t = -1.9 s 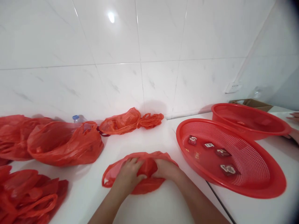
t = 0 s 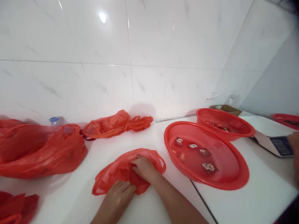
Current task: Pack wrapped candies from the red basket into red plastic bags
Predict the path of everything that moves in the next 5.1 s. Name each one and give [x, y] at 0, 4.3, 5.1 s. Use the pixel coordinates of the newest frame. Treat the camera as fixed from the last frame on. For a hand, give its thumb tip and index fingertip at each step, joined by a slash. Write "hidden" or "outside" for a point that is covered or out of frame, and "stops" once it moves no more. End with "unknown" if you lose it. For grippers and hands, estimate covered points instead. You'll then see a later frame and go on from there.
handful of dark red wrapped candies: [198, 152] [177, 141] [133, 169]
left hand: [131, 190]/[135, 191] [109, 177]/[99, 167] [103, 181]/[99, 172]
right hand: [135, 167]/[132, 168] [177, 144]/[176, 142] [138, 158]/[133, 149]

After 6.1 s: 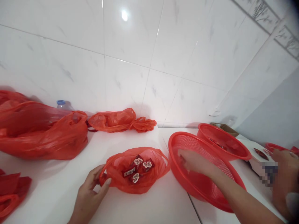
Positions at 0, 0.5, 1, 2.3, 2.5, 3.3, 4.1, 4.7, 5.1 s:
red plastic bag: [135, 170] [131, 171] [135, 172] [135, 163] [135, 163] [125, 162] [128, 172] [126, 167] [125, 166]
small red and gold wrapped candies: [183, 162] [163, 168] [142, 175] hidden hidden hidden hidden hidden hidden
left hand: [109, 178]/[105, 167] [108, 179]/[105, 167] [110, 179]/[107, 166] [93, 172]/[86, 149] [112, 177]/[106, 154] [106, 155]/[106, 148] [111, 156]/[115, 154] [114, 157]/[114, 151] [114, 151]/[115, 148]
right hand: [185, 160]/[188, 161] [146, 169]/[144, 160] [159, 178]/[156, 166] [163, 177]/[169, 166] [154, 172]/[166, 157] unknown

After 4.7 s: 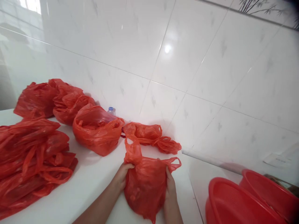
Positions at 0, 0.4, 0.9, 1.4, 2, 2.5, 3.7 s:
red plastic bag: [146, 185] [145, 184] [144, 188] [146, 195] [144, 194] [144, 195] [146, 171]
left hand: [136, 169]/[137, 162] [137, 162]/[139, 159] [143, 161]/[144, 158] [151, 180]/[153, 161] [141, 166]/[145, 161] [144, 168]/[147, 169] [125, 156]/[124, 152]
right hand: [165, 165]/[158, 164] [171, 163]/[165, 167] [157, 166]/[152, 159] [156, 164]/[154, 167] [153, 173]/[155, 175] [150, 173]/[152, 167] [171, 168]/[169, 167]

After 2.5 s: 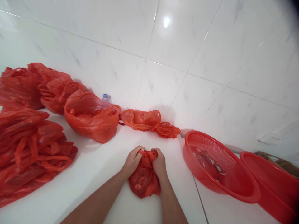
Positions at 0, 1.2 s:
red plastic bag: [144, 175] [145, 155]
left hand: [143, 152]/[147, 153] [124, 142]/[123, 138]
right hand: [149, 156]/[151, 151] [170, 151]/[168, 150]

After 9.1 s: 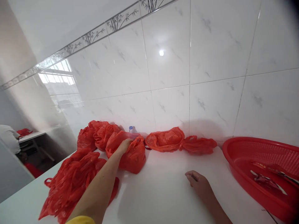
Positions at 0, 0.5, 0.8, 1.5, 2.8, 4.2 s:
bunch of crumpled red plastic bags: hidden hidden hidden [126, 134] [166, 164] [164, 168]
right hand: [187, 175]/[186, 179] [187, 175]/[186, 180] [185, 177]/[185, 181] [187, 176]/[185, 179] [192, 162]/[196, 153] [193, 216]/[189, 210]

